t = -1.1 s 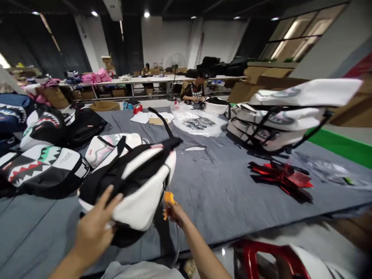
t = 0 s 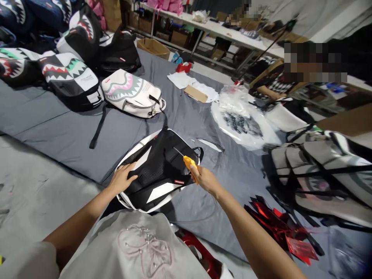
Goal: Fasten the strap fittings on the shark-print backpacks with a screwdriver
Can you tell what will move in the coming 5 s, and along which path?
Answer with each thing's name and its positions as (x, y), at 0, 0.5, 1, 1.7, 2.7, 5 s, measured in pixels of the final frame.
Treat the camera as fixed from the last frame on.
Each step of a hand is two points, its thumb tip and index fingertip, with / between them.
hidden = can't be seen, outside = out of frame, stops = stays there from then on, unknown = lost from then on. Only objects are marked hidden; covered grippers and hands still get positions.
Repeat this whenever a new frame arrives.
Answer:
white backpack with pink shark-mouth print: (156, 170) (155, 171) (160, 166) (161, 164) (165, 165) (176, 161)
orange pistol-grip tool with metal tip: (190, 164) (185, 162) (178, 158) (209, 196) (182, 231) hidden
left hand: (137, 174)/(138, 162) (141, 176)/(143, 165) (132, 165)/(137, 170) (167, 195)/(169, 183) (134, 163)/(135, 161) (148, 158)/(155, 166)
right hand: (191, 161)/(190, 172) (182, 166)/(186, 177) (169, 173)/(177, 182) (212, 190)/(222, 208) (181, 233)/(183, 244) unknown

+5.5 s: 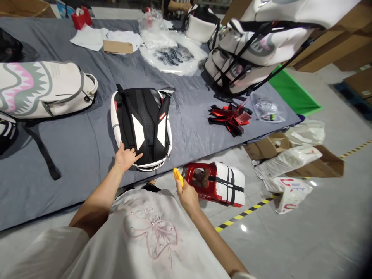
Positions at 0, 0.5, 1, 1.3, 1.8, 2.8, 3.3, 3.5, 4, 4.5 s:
white backpack with pink shark-mouth print: (142, 127) (140, 124) (142, 125) (143, 127) (144, 125) (150, 117) (154, 129) (156, 135) (171, 134) (177, 141)
orange pistol-grip tool with metal tip: (178, 177) (163, 181) (180, 181) (175, 159) (171, 158) (187, 176) (183, 170) (180, 168) (189, 164) (160, 158)
left hand: (125, 142)/(135, 144) (148, 162)/(155, 148) (149, 158)/(155, 147) (153, 164)/(157, 153) (130, 141)/(135, 142) (158, 142)/(164, 127) unknown
right hand: (176, 179)/(177, 183) (162, 183)/(166, 187) (181, 178)/(172, 186) (175, 159)/(171, 167) (171, 156)/(169, 161) (188, 176)/(181, 181) (184, 164)/(177, 172) (183, 165)/(177, 174) (191, 163)/(185, 171) (159, 158)/(163, 160)

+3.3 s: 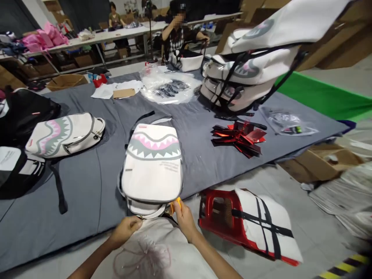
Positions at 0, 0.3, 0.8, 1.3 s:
white backpack with pink shark-mouth print: (147, 160) (149, 166) (155, 167) (160, 174)
orange pistol-grip tool with metal tip: (176, 205) (174, 202) (183, 197) (155, 190)
right hand: (175, 199)/(171, 208) (176, 199)/(172, 210) (184, 197)/(181, 207) (154, 190)/(158, 191)

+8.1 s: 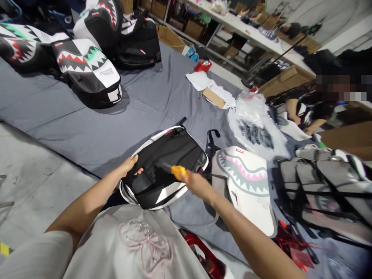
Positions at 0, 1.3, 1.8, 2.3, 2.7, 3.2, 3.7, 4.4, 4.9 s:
white backpack with pink shark-mouth print: (164, 167) (168, 168) (171, 164) (172, 163) (171, 160) (169, 160) (167, 163) (167, 163) (171, 163)
orange pistol-grip tool with metal tip: (179, 172) (219, 213) (231, 194) (177, 229) (161, 211) (155, 210) (165, 198) (166, 203) (164, 211)
left hand: (139, 154)/(142, 161) (162, 178)/(162, 179) (169, 181)/(171, 173) (140, 158)/(141, 156) (147, 156)/(154, 165) (144, 152)/(153, 163) (145, 156)/(153, 164) (129, 163)/(132, 163) (142, 151)/(146, 161)
right hand: (186, 167)/(188, 170) (224, 206)/(223, 214) (228, 202)/(228, 203) (176, 234)/(177, 239) (156, 215)/(159, 219) (153, 218)/(162, 212) (162, 204)/(170, 201) (162, 209)/(171, 206) (161, 217)/(168, 213)

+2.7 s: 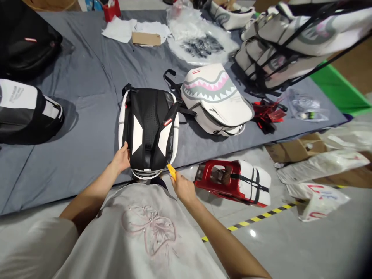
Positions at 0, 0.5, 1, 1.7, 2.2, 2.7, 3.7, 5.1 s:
orange pistol-grip tool with metal tip: (172, 171) (167, 175) (169, 160) (172, 164) (175, 169) (181, 171) (173, 189) (174, 186)
left hand: (127, 143)/(140, 145) (123, 142)/(138, 144) (124, 144)/(137, 145) (117, 161)/(120, 159) (120, 143)/(129, 148) (126, 142)/(131, 149) (151, 169)/(153, 154) unknown
right hand: (170, 177)/(175, 178) (170, 181)/(174, 171) (169, 166)/(174, 159) (173, 170)/(177, 162) (176, 175)/(179, 168) (180, 177)/(184, 174) (170, 193)/(173, 195) (174, 192)/(172, 184)

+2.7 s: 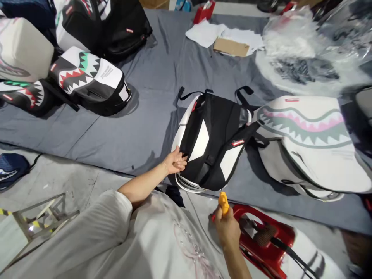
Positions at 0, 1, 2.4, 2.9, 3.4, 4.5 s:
white backpack with pink shark-mouth print: (212, 141) (213, 145) hidden (200, 154) (201, 154) (229, 154)
orange pistol-grip tool with metal tip: (224, 203) (208, 218) (217, 219) (228, 251) (235, 208) hidden
left hand: (180, 146)/(183, 156) (193, 185)/(203, 171) unknown
right hand: (221, 209)/(225, 208) (203, 221)/(203, 223) (217, 226)/(213, 214) (233, 256)/(224, 239) (234, 208)/(238, 217) (194, 150)/(188, 150)

